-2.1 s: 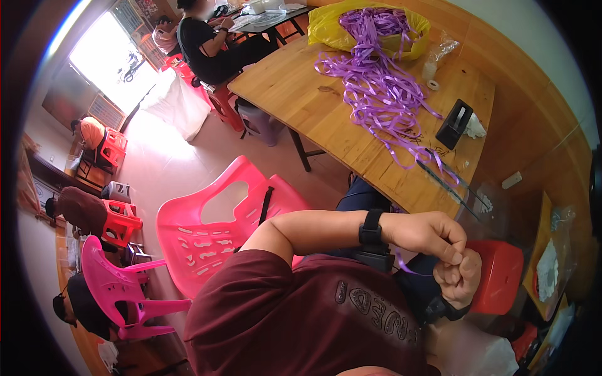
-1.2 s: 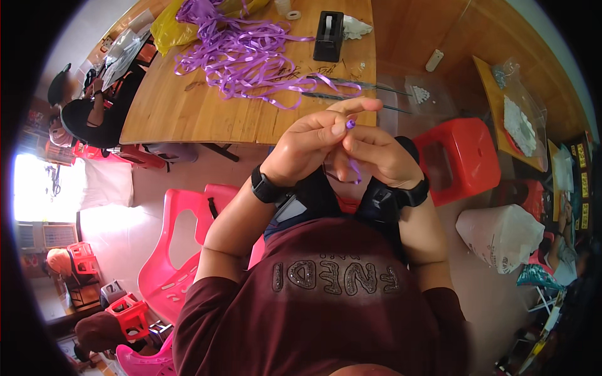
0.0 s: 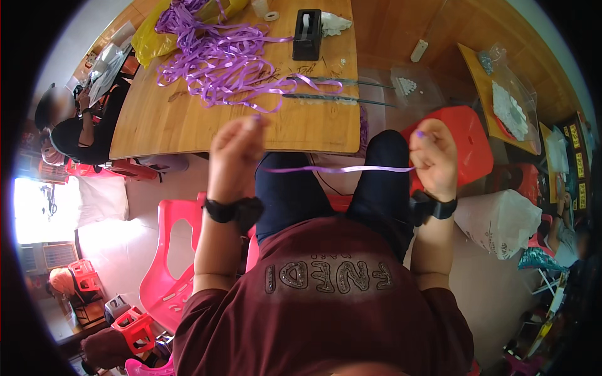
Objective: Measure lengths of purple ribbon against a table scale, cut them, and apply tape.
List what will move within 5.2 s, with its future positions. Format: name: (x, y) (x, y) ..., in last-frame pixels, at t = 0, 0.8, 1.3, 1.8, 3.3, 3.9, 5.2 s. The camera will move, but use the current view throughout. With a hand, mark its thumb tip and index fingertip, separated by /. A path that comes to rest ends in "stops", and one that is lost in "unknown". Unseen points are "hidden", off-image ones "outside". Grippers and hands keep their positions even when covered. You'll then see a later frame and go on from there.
purple ribbon strip: (339, 169) (344, 180) (346, 178) (342, 190) (403, 126) (371, 99) (365, 155)
left hand: (248, 122)/(262, 123) (340, 148)/(340, 143) (343, 152)/(345, 148) (345, 155)/(350, 160) (387, 168)/(392, 155) (364, 96)/(373, 85) (359, 178)/(361, 167)
right hand: (423, 140)/(423, 131) (356, 145)/(358, 135) (362, 151)/(363, 146) (360, 153)/(358, 147) (407, 111)/(403, 102) (371, 91)/(366, 85) (350, 207)/(348, 213)

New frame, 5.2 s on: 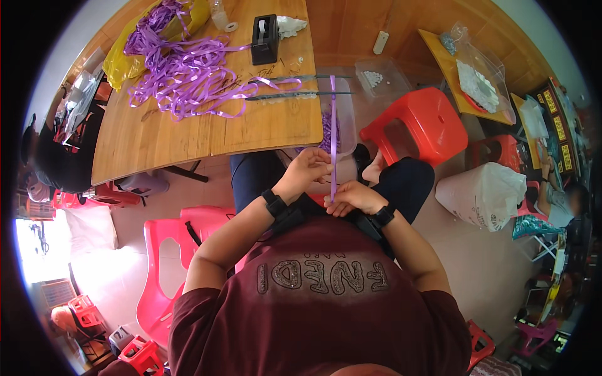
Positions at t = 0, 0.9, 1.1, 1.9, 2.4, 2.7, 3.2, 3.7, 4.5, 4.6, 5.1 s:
purple ribbon strip: (334, 146) (335, 146) (334, 146) (349, 114) (332, 66) (329, 71) (334, 93) (334, 116) (337, 76) (336, 77) (334, 85)
left hand: (331, 168)/(332, 158) (341, 186)/(335, 195) (342, 194)/(336, 201) (349, 165)/(360, 152) (323, 50)/(324, 47) (329, 79)/(329, 81) (331, 79)/(327, 81) (328, 77)/(327, 80) (316, 63)/(319, 70) (316, 62)/(320, 69) (329, 72)/(330, 73)
right hand: (327, 198)/(327, 205) (332, 134)/(328, 146) (330, 129)/(327, 140) (354, 113)/(347, 103) (330, 47)/(334, 47) (332, 79)/(335, 81) (326, 106)/(324, 106) (336, 162)/(334, 160) (339, 56)/(333, 48) (336, 55)/(331, 51) (335, 68)/(331, 66)

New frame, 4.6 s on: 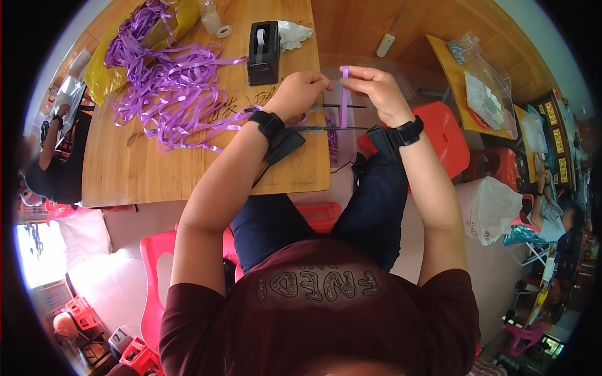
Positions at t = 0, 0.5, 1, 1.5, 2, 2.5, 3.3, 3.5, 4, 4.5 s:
purple ribbon strip: (344, 103) (341, 110) (341, 117) (341, 117) (341, 115) (346, 127) (345, 119) stops
small piece of clear tape: hidden hidden hidden hidden hidden hidden (267, 84) (296, 77) (344, 111) (343, 114)
left hand: (322, 84)/(326, 90) (337, 98)/(337, 97) (338, 104)/(336, 104) (336, 101)/(332, 103) (344, 129)/(340, 142) (342, 136)/(343, 149) (352, 136)/(347, 150) (349, 140)/(343, 146) stops
right hand: (347, 79)/(341, 71) (342, 89)/(338, 85) (342, 123)/(335, 108) (336, 134)/(330, 137) (345, 132)/(343, 141) (266, 49)/(269, 54) (268, 82)/(274, 85) (297, 75)/(304, 81) (346, 115)/(354, 112) (349, 111)/(359, 104)

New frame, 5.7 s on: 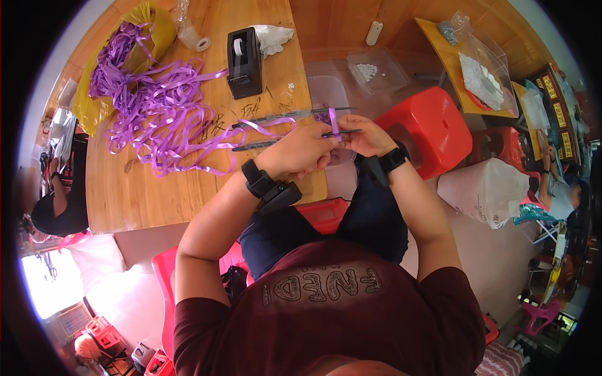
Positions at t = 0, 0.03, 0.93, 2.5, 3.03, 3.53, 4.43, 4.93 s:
purple ribbon strip: (261, 129) (261, 129) (261, 129) (263, 107) (314, 137) (330, 177) (354, 160) (368, 167)
left hand: (338, 142)/(336, 143) (338, 142)/(336, 143) (337, 143)/(338, 140) (237, 113)/(233, 114) (268, 159)/(270, 164) (314, 153)/(325, 169) (350, 166)/(351, 175) (352, 190)/(354, 179)
right hand: (345, 120)/(335, 121) (342, 120)/(333, 123) (352, 101)/(331, 119) (365, 108)/(369, 101) (362, 128)/(352, 113) (365, 173)/(356, 129) (360, 168)/(362, 154) (379, 167)/(373, 154)

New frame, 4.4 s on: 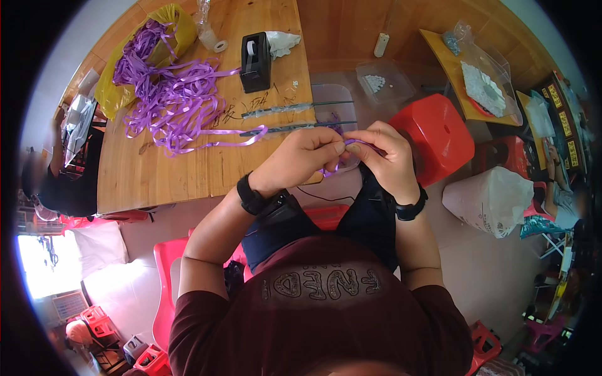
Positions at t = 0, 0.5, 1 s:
purple ribbon strip: (346, 144) (357, 147) (370, 133)
left hand: (341, 148)/(343, 157) (339, 162)/(341, 152) outside
right hand: (351, 150)/(352, 136) (368, 148)/(362, 136) (376, 118)/(369, 109)

